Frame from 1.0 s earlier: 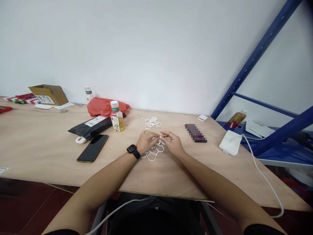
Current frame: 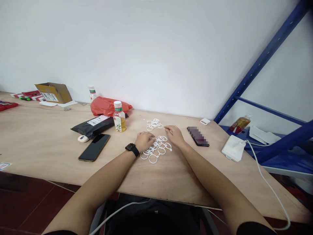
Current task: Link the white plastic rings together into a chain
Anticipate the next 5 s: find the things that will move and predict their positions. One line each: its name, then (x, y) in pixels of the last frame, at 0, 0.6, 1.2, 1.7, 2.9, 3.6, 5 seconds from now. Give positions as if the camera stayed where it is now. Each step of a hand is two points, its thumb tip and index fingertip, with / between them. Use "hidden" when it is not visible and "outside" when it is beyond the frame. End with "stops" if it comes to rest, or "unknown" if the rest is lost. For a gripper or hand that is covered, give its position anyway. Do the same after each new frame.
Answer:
white plastic ring: (160, 125) (167, 129) (161, 138) (161, 138) hidden hidden hidden
white plastic ring: hidden hidden hidden hidden (158, 126) (160, 137) hidden
left hand: (155, 139)/(155, 139) (157, 138)/(157, 136) (160, 139)/(161, 136) (162, 138)/(162, 137) (160, 142)/(161, 142) (161, 137)/(161, 135) (161, 143)/(162, 142)
right hand: (166, 129)/(163, 128) (168, 132)/(167, 132) (162, 139)/(162, 138) (163, 139)/(160, 138) (160, 128)/(157, 126) (163, 141)/(159, 139) (162, 131)/(162, 128)

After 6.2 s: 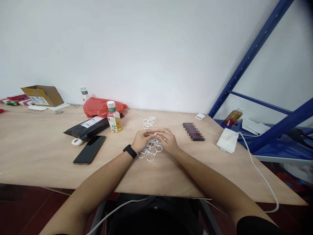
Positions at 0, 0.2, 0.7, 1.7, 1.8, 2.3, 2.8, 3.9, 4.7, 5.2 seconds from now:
white plastic ring: hidden hidden hidden (156, 128) (156, 132) (158, 134) (158, 135) hidden hidden hidden
white plastic ring: hidden hidden hidden hidden hidden hidden hidden (158, 126) (155, 135) (157, 136)
left hand: (157, 135)/(155, 132) (157, 136)/(155, 134) (154, 134)/(153, 132) (150, 127)/(152, 126) (153, 130)/(154, 127) (158, 137)/(159, 133) (159, 137)/(158, 138) (151, 130)/(152, 124) (156, 133)/(155, 134) (156, 135)/(157, 136)
right hand: (157, 135)/(154, 134) (158, 135)/(154, 135) (160, 132)/(159, 133) (160, 131)/(158, 132) (160, 137)/(157, 138) (157, 138)/(154, 137) (159, 136)/(158, 138) (160, 128)/(159, 128) (157, 137)/(156, 136) (159, 134)/(157, 133)

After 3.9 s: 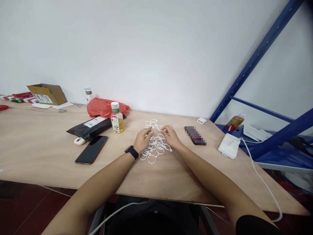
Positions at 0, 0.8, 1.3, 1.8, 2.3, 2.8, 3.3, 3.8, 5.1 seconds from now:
white plastic ring: (160, 128) (157, 137) (159, 138) hidden hidden hidden hidden hidden hidden
white plastic ring: hidden (154, 120) (154, 120) (154, 120) (160, 126) (160, 134) (161, 137) (160, 137) hidden
left hand: (153, 132)/(154, 126) (158, 135)/(157, 136) (158, 137)/(159, 138) (159, 142)/(160, 142) (157, 137)/(157, 133) (159, 140)/(161, 137) (160, 138)/(161, 137) (158, 136)/(159, 137) (159, 140)/(161, 137)
right hand: (162, 130)/(161, 130) (159, 139)/(157, 138) (161, 136)/(159, 136) (159, 122)/(156, 118) (164, 130)/(163, 129) (161, 138)/(161, 137) (161, 137)/(160, 139) (162, 136)/(161, 138) (163, 136)/(163, 132)

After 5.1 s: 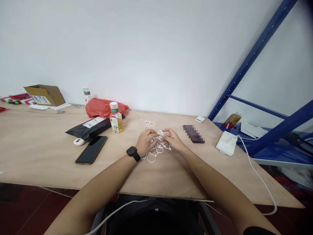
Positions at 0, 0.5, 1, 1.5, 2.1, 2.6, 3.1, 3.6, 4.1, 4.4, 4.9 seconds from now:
white plastic ring: hidden (148, 128) (148, 128) (148, 128) (148, 128) (152, 129) (157, 135) (157, 135) (156, 134) hidden hidden
white plastic ring: hidden hidden hidden hidden hidden hidden (147, 123) (147, 123) (147, 123) (147, 123) (156, 122)
left hand: (158, 139)/(160, 136) (159, 138)/(159, 139) (159, 138)/(160, 137) (158, 137)/(159, 136) (154, 136)/(154, 137) (150, 132)/(150, 131) (156, 134)/(157, 133) (156, 134)/(157, 134) (154, 133)/(156, 133) (155, 137)/(157, 136) (154, 136)/(155, 136)
right hand: (162, 135)/(162, 131) (160, 136)/(159, 138) (161, 138)/(159, 137) (163, 137)/(159, 135) (151, 127)/(150, 127) (153, 128)/(150, 127) (159, 135)/(155, 132) (156, 134)/(157, 133) (157, 131)/(157, 131) (153, 124)/(151, 122) (159, 125)/(159, 125)

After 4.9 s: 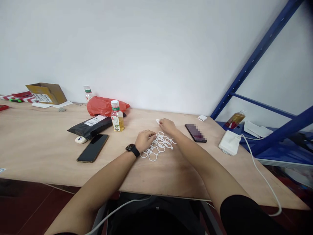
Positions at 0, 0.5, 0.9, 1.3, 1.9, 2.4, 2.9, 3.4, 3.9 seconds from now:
cluster of white plastic rings: (157, 146) (157, 146) (157, 146) (157, 146) (157, 146) (157, 146) (157, 146) (157, 144) (158, 139)
white plastic ring: (158, 122) (163, 128) (162, 134) (160, 136) hidden hidden hidden hidden hidden
white plastic ring: (157, 121) (163, 124) (163, 129) (163, 129) (163, 129) (162, 129) (160, 134) hidden hidden
left hand: (156, 135)/(157, 135) (156, 132)/(157, 131) (160, 134)/(161, 134) (161, 136)/(162, 136) (159, 135)/(160, 133) (156, 135)/(157, 134) (160, 136)/(161, 132) (157, 147)/(156, 127) (156, 151)/(154, 130)
right hand: (161, 124)/(160, 125) (166, 131)/(163, 131) (163, 141)/(160, 142) (163, 138)/(159, 136) (167, 132)/(164, 132) (166, 130)/(165, 130) (162, 135)/(158, 135) (164, 135)/(161, 133) (156, 149)/(156, 129)

